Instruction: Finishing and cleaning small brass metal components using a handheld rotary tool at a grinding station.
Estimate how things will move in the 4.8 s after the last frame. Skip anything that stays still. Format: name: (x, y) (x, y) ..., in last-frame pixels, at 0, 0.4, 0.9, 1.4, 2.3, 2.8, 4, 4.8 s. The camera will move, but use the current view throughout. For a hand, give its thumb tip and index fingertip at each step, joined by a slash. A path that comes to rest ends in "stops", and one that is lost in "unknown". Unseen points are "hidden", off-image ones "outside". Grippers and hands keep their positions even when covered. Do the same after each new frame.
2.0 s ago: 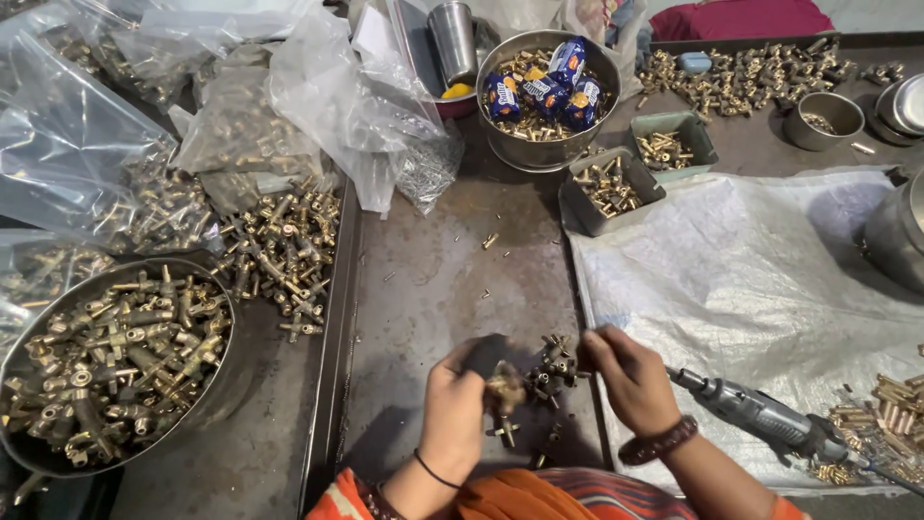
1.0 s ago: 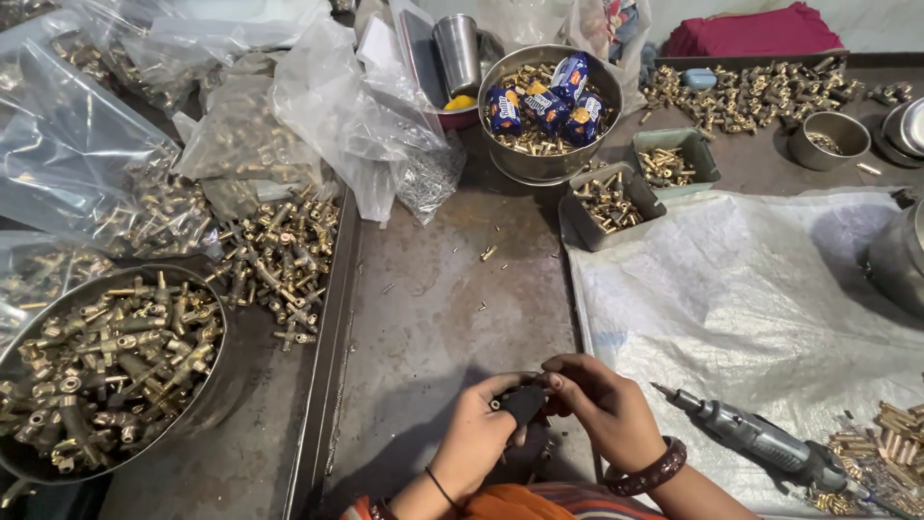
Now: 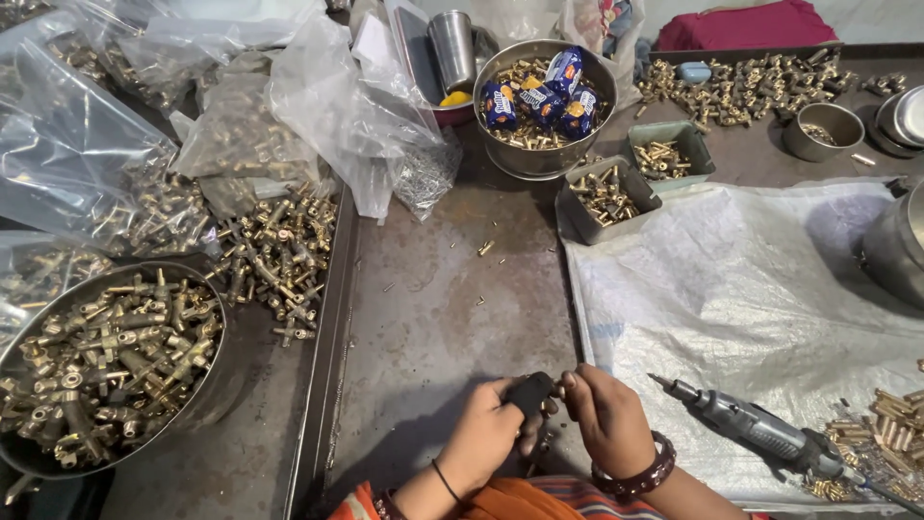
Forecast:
handful of brass fittings: (509, 419) (510, 428) (499, 398) (488, 408) (515, 437) (511, 430) (518, 433) (502, 427)
brass valve fitting: (553, 393) (550, 389) (544, 381) (494, 385) hidden hidden hidden hidden
left hand: (538, 391)/(551, 406) (527, 384)/(547, 398) (532, 404)/(544, 368) (473, 352)/(501, 364) (523, 404)/(534, 373) (518, 390)/(531, 379) (523, 404)/(539, 384) (494, 377)/(513, 385)
right hand: (572, 377)/(572, 394) (566, 389)/(571, 389) (572, 369)/(564, 393) (558, 405)/(552, 376) (552, 401)/(544, 379) (554, 403)/(559, 402) (567, 388)/(571, 400) (546, 418)/(537, 387)

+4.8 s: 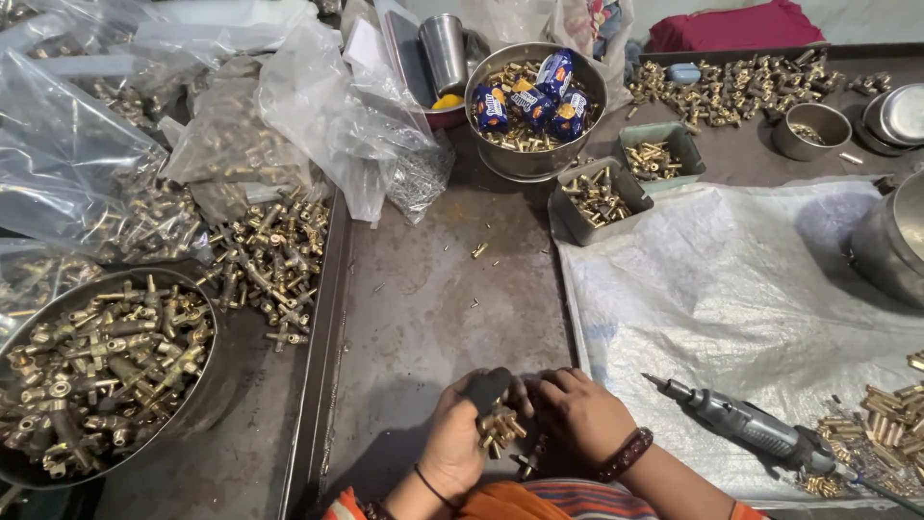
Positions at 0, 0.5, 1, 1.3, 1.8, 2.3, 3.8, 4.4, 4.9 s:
handful of brass fittings: (500, 428) (505, 431) (513, 441) (510, 426) (519, 441) (517, 447) (129, 372) hidden hidden
left hand: (491, 377)/(509, 385) (505, 390)/(516, 382) (515, 386)/(533, 396) (504, 389)/(515, 374) (520, 408)/(536, 384) (518, 386)/(533, 402) (162, 382)/(131, 347) (149, 335)/(128, 316) (331, 355)/(308, 290)
right hand: (543, 418)/(535, 387) (549, 406)/(548, 387) (563, 405)/(556, 392) (557, 391)/(554, 387) (563, 389)/(558, 403) (553, 409)/(556, 395) (550, 416)/(541, 385) (551, 424)/(540, 403) (560, 421)/(554, 389)

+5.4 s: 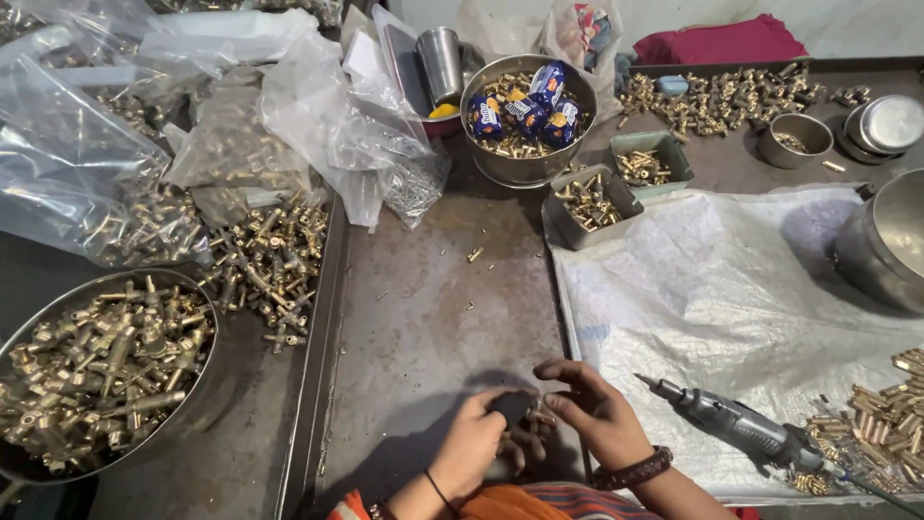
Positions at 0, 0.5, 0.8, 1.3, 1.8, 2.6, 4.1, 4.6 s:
brass valve fitting: (540, 415) (523, 396) (540, 403) (530, 391) (464, 409) (482, 429) hidden hidden
cross-shaped brass fitting: hidden hidden hidden hidden hidden (530, 440) (525, 401) (542, 403)
left hand: (513, 412)/(536, 394) (516, 417)/(525, 376) (520, 411)/(535, 421) (510, 420)/(531, 387) (466, 372)/(487, 376) (489, 400)/(502, 381) (502, 424)/(522, 390) (517, 416)/(535, 412)
right hand: (552, 401)/(546, 379) (549, 401)/(540, 419) (555, 394)/(556, 407) (554, 396)/(561, 404) (521, 439)/(510, 408) (549, 448)/(541, 422) (547, 388)/(543, 416) (555, 387)/(559, 406)

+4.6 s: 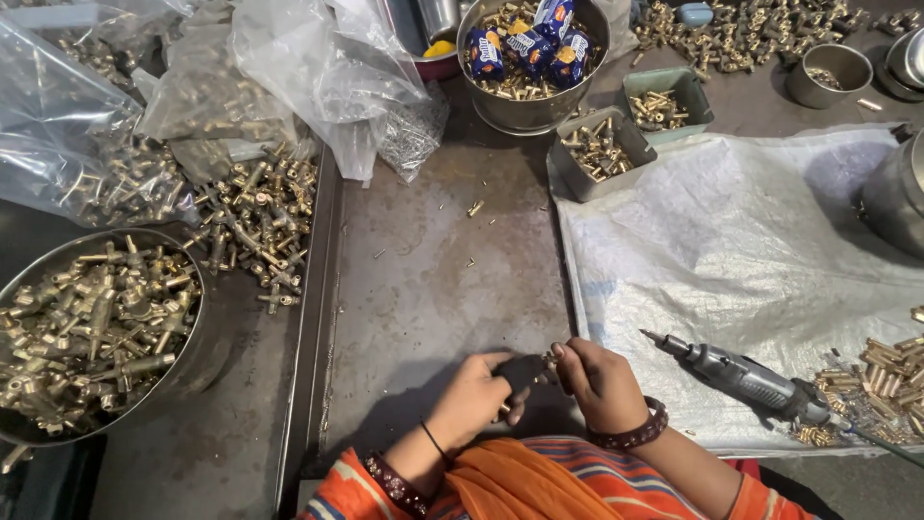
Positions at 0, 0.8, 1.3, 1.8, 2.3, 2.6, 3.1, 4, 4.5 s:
brass valve fitting: hidden (460, 378) (452, 381) (480, 405) (483, 404) (482, 405) hidden hidden (472, 393)
cross-shaped brass fitting: (546, 367) (482, 347) (460, 355) hidden hidden hidden hidden hidden hidden
cross-shaped brass fitting: (490, 401) (490, 401) (493, 381) (526, 333) (521, 350) (515, 355) (521, 355) (524, 368) (495, 338)
left hand: (520, 379)/(538, 376) (464, 350)/(479, 318) (438, 328)/(462, 326) (492, 353)/(512, 349) (499, 365)/(516, 349) (494, 370)/(514, 348) (502, 378)/(517, 339) (520, 393)/(520, 320) (484, 348)/(499, 332)
right hand: (559, 351)/(563, 369) (534, 355)/(531, 364) (517, 404)/(492, 394) (545, 320)/(533, 321) (537, 347)/(540, 352) (534, 356)/(540, 368) (551, 339)/(547, 372) (551, 346)/(541, 368) (559, 327)/(544, 349)

